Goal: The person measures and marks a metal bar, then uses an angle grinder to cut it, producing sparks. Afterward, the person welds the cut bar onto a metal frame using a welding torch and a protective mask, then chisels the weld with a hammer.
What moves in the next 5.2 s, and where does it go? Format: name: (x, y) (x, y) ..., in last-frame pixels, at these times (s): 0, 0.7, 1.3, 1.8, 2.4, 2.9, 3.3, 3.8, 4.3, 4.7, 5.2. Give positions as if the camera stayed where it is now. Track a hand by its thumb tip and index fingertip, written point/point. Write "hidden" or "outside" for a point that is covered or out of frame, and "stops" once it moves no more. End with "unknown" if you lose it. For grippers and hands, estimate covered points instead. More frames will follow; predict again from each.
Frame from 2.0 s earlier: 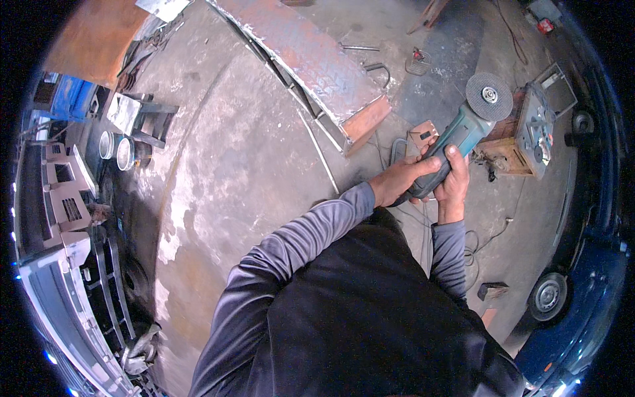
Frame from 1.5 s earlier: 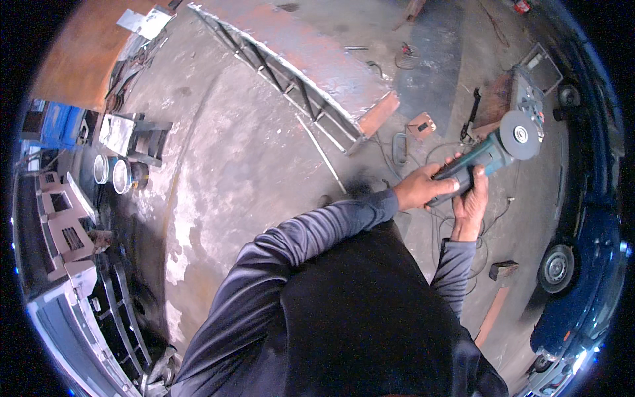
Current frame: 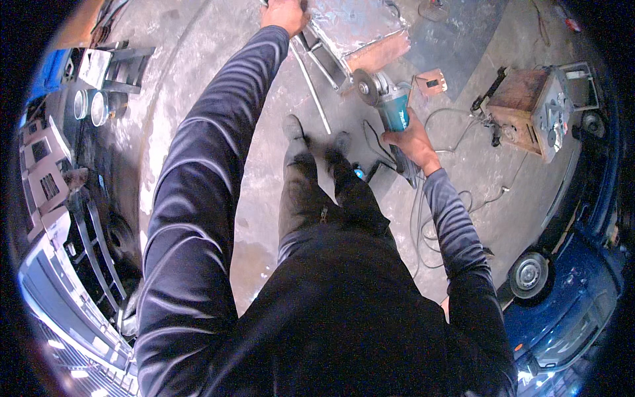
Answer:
teal angle grinder: (393, 111) (392, 107) (393, 105) (392, 102) (393, 102) (393, 101) (394, 99) stops
right hand: (386, 137)/(397, 116) (386, 132)/(400, 108) (387, 129)/(401, 104) (386, 129)/(400, 101) (386, 128)/(399, 104) (384, 127)/(398, 100) (387, 126)/(399, 101) (391, 123)/(402, 96) stops

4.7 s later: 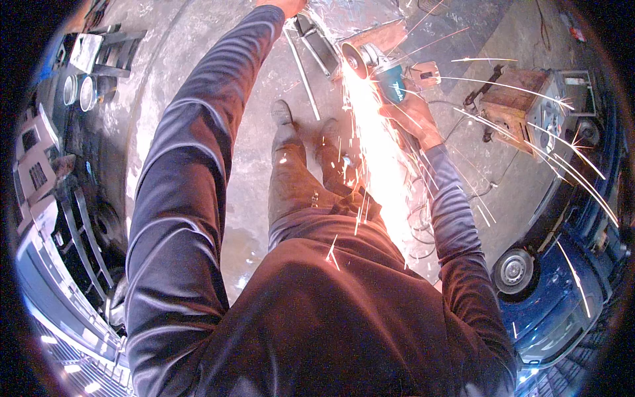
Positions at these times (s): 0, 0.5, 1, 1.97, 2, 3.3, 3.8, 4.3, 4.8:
teal angle grinder: (390, 84) (388, 84) (389, 84) (393, 79) (393, 79) (393, 71) (393, 69) (393, 69) (391, 63)
right hand: (382, 110)/(394, 87) (381, 108)/(393, 88) (384, 110)/(394, 85) (389, 103)/(398, 77) (389, 104)/(398, 78) (389, 100)/(400, 76) (388, 98)/(400, 76) (389, 98)/(401, 78) (388, 94)/(398, 72)

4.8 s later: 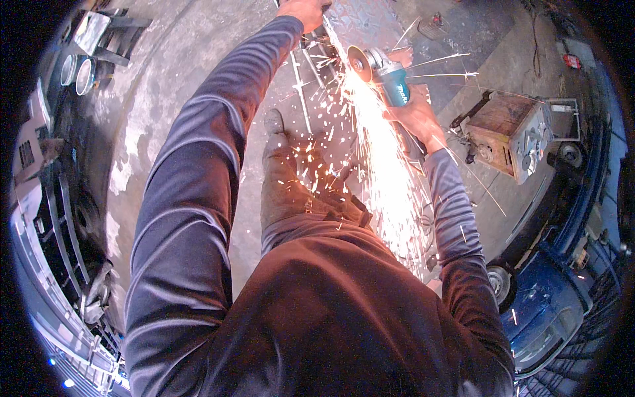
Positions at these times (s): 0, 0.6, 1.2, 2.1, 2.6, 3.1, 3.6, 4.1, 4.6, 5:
teal angle grinder: (393, 85) (392, 94) (389, 123) (386, 113) (383, 112) (382, 113) (382, 117) (375, 141) (406, 188) (418, 203)
left hand: (317, 14)/(324, 3) (315, 12)/(324, 3) (309, 7)/(318, 1) (314, 7)/(323, 0) (310, 6)/(321, 1) (313, 6)/(320, 1) (311, 8)/(320, 1) (308, 11)/(322, 0) (308, 7)/outside (295, 30)/(298, 6)
right hand: (388, 114)/(398, 94) (385, 120)/(396, 103) (379, 142)/(393, 124) (376, 135)/(391, 120) (371, 135)/(387, 119) (371, 135)/(386, 120) (369, 139)/(386, 122) (366, 162)/(380, 142) (392, 200)/(399, 188) (417, 209)/(411, 202)

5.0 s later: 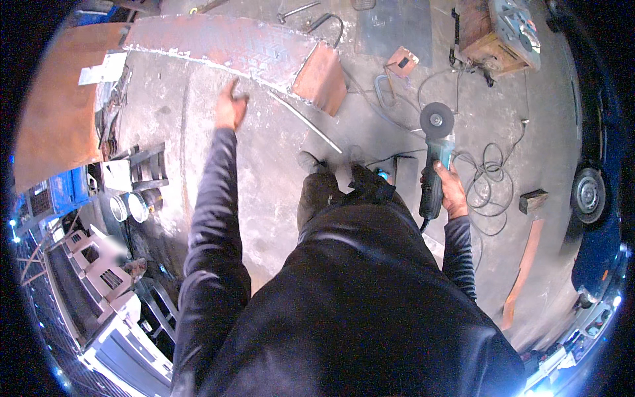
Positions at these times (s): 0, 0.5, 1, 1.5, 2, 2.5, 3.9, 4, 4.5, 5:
teal angle grinder: (438, 156) (466, 156) (457, 199) (425, 248) (437, 269) (449, 284) (569, 239) (590, 233) hidden (564, 74)
clear safety glasses: hidden hidden hidden hidden hidden hidden (455, 138) (462, 139) (485, 108) (490, 83)
left hand: (247, 98)/(235, 81) (284, 193)/(285, 184) (227, 179)/(226, 160) (217, 248)/(215, 231) outside outside (458, 129)/(455, 126) (463, 128)/(461, 126) (486, 109)/(484, 109) (492, 90)/(486, 90)
right hand: (437, 161)/(433, 159) (480, 153)/(457, 146) (484, 210)/(458, 181) (449, 260)/(428, 235) (456, 281)/(438, 258) (467, 294)/(454, 273) (578, 249)/(577, 228) (597, 244)/(595, 221) unknown

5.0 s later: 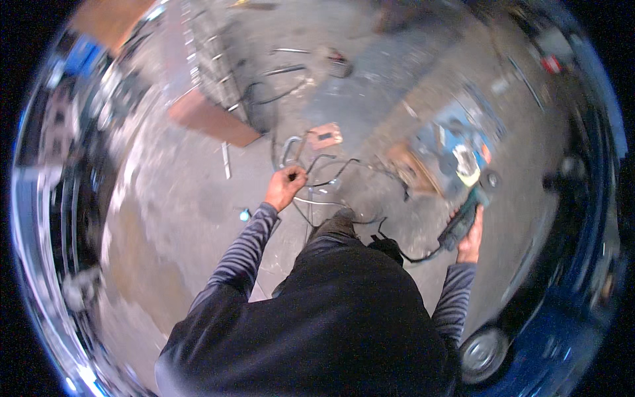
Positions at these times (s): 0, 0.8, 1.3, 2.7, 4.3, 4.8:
teal angle grinder: (468, 211) (461, 155) (465, 157) (462, 162) (469, 160) (469, 160)
clear safety glasses: (310, 173) (331, 276) (342, 280) (325, 293) hidden hidden
left hand: (303, 178)/(302, 178) (335, 288)/(335, 291) (345, 290)/(344, 292) (331, 303)/(328, 300) unknown
right hand: (483, 205)/(463, 207) (464, 142)/(455, 152) (470, 150)/(458, 158) (454, 169)/(453, 161) (511, 313)/(501, 316) (516, 295)/(507, 300)

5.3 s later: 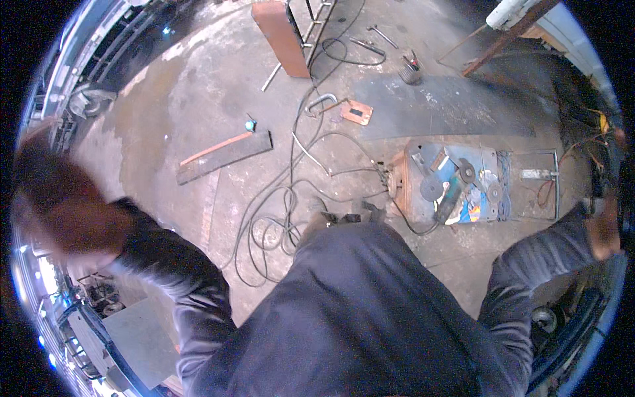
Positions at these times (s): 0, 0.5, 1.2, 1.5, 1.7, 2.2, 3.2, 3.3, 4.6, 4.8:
grey abrasive disc: (493, 192) (493, 192) (493, 192) (496, 191) (495, 190) (459, 151) (351, 33) (352, 30) (412, 9) (411, 8)
left hand: (75, 137)/(73, 115) (281, 234)/(283, 228) (258, 259)/(257, 254) (262, 258)/(260, 254) (265, 262)/(263, 257) (282, 196)/(283, 193) (288, 59)/(290, 56) (289, 60)/(292, 57) (395, 57)/(394, 57) (399, 63)/(398, 63)

